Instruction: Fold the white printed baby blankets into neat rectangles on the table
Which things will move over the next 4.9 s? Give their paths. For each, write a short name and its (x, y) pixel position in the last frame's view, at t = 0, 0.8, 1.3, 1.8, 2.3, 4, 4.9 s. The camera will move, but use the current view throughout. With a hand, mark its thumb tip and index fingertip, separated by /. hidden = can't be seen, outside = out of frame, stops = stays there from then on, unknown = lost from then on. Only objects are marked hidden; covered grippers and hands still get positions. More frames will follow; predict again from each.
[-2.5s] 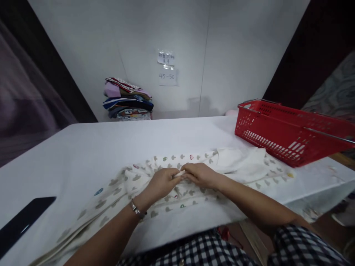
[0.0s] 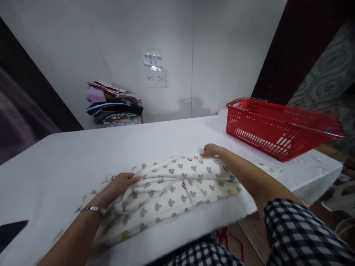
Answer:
white mushroom-print baby blanket: (169, 188) (165, 193) (166, 191) (161, 196) (161, 194) (128, 133) (142, 88)
left hand: (141, 177)/(134, 185) (139, 178)/(136, 185) (140, 178)/(134, 186) (138, 178)/(134, 186) (139, 178)/(135, 186) (6, 141)/(9, 131) (77, 70)/(71, 72)
right hand: (201, 156)/(204, 155) (218, 186)/(221, 190) (208, 157)/(213, 159) (216, 175)/(218, 178) (221, 176)/(219, 177) (261, 36)/(255, 35) (228, 60)/(224, 57)

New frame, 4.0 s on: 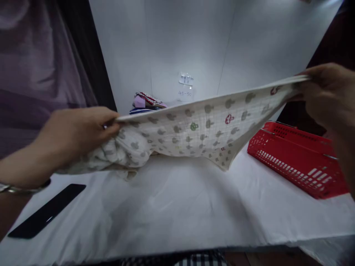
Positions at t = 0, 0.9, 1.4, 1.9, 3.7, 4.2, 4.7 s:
white mushroom-print baby blanket: (183, 133) (185, 102) (190, 151) (192, 158) hidden (183, 173) (189, 168)
left hand: (119, 126)/(116, 120) (152, 88)/(146, 88) (174, 170)/(175, 173) (163, 185)/(164, 190) unknown
right hand: (296, 80)/(290, 77) (260, 87)/(256, 84) unknown

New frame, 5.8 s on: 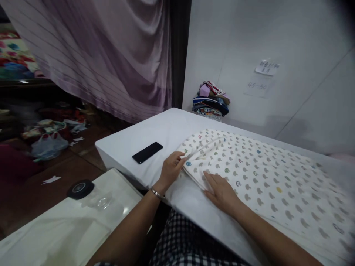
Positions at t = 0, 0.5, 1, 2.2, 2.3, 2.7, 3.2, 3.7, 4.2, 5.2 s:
white mushroom-print baby blanket: (252, 174) (245, 169) (239, 166) (234, 158) (233, 155) (232, 155) (221, 153) (218, 155) (225, 155) (238, 168)
left hand: (185, 158)/(186, 155) (182, 169)/(177, 159) (174, 174)/(165, 162) (156, 133)/(159, 130) (158, 123)/(160, 120) (186, 180)/(187, 183) (200, 199)/(197, 192) (198, 195)/(194, 194) (193, 193)/(197, 191) (184, 193)/(197, 185)
right hand: (207, 191)/(204, 173) (193, 183)/(191, 174) (204, 180)/(196, 171) (202, 184)/(192, 177) (200, 182)/(190, 174) (203, 185)/(198, 191) (173, 146)/(177, 144) (184, 147)/(186, 147) (184, 137)/(186, 136) unknown

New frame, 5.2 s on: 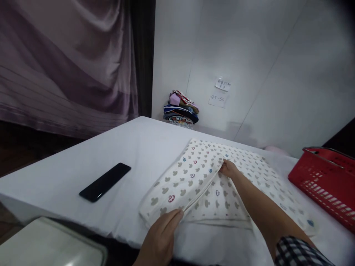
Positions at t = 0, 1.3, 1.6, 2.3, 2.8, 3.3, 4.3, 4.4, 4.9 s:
white mushroom-print baby blanket: (219, 181) (217, 178) (218, 179) (215, 178) (181, 161) (168, 169) (166, 164) stops
left hand: (166, 230)/(182, 214) (165, 226)/(177, 210) (166, 227)/(178, 210) (149, 197)/(154, 195) (102, 166)/(103, 162) (100, 180)/(100, 174) (102, 179)/(103, 180) (99, 179)/(100, 181) (97, 180)/(96, 184)

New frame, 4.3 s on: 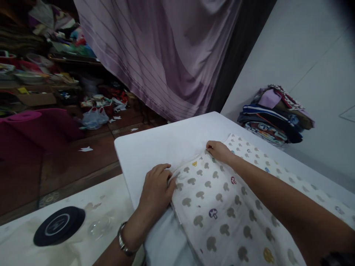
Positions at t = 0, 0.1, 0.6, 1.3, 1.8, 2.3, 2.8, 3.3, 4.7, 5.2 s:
white mushroom-print baby blanket: (255, 207) (255, 207) (254, 210) (255, 211) (254, 204) (254, 205) (254, 205) (252, 203) outside (329, 257)
left hand: (174, 178)/(173, 178) (171, 176)/(171, 178) (169, 175)/(167, 180) (169, 176)/(172, 170) stops
right hand: (209, 149)/(207, 150) (209, 149)/(207, 150) (202, 157)/(198, 156) (194, 157)/(193, 158) (221, 146)/(216, 144) (223, 143)/(220, 144) (225, 141)/(225, 140) (220, 142)/(223, 139) outside unknown

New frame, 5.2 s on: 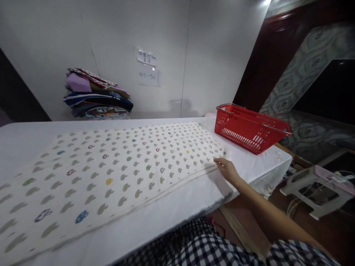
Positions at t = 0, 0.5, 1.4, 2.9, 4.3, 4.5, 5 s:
white mushroom-print baby blanket: (130, 159) (139, 158) (146, 161) (146, 161) (145, 157) (145, 158) (141, 157)
right hand: (215, 164)/(210, 162) (203, 169)/(198, 169) (210, 172)/(205, 171) (211, 175)/(206, 174) (225, 163)/(221, 163) (226, 166)/(222, 166) (221, 168)/(218, 165)

